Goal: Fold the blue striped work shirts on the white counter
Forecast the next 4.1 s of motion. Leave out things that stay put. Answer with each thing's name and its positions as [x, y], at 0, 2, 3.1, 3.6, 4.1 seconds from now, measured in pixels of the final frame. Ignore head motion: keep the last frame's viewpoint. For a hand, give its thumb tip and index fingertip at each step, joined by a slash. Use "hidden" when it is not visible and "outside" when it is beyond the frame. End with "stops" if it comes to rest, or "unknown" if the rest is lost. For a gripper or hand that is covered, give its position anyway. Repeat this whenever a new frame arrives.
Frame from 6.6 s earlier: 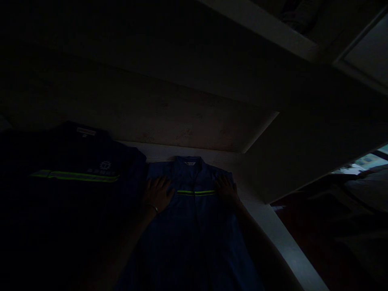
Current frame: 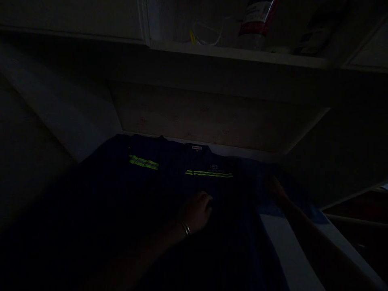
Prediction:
navy work shirt with thin stripes: [206, 214] [192, 204] [190, 211] stops
left hand: [210, 209]/[214, 201] [146, 166]/[140, 161] [148, 164]/[141, 159] unknown
right hand: [262, 177]/[259, 175] [231, 170]/[229, 166] unknown

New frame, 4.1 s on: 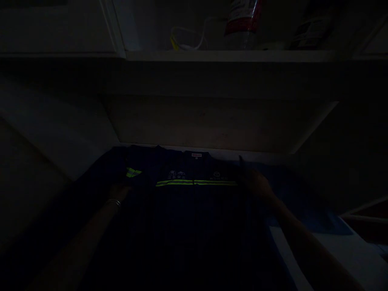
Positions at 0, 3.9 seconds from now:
navy work shirt with thin stripes: [194, 225] [212, 216]
left hand: [132, 186]/[130, 187] [162, 176]/[160, 177]

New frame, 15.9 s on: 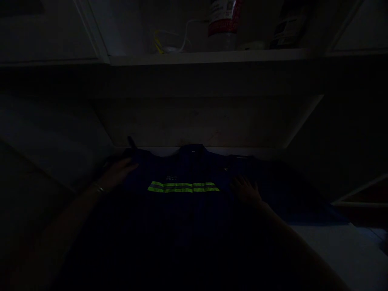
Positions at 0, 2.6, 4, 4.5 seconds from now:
navy work shirt with wide stripes: [185, 222] hidden [197, 217] [195, 206]

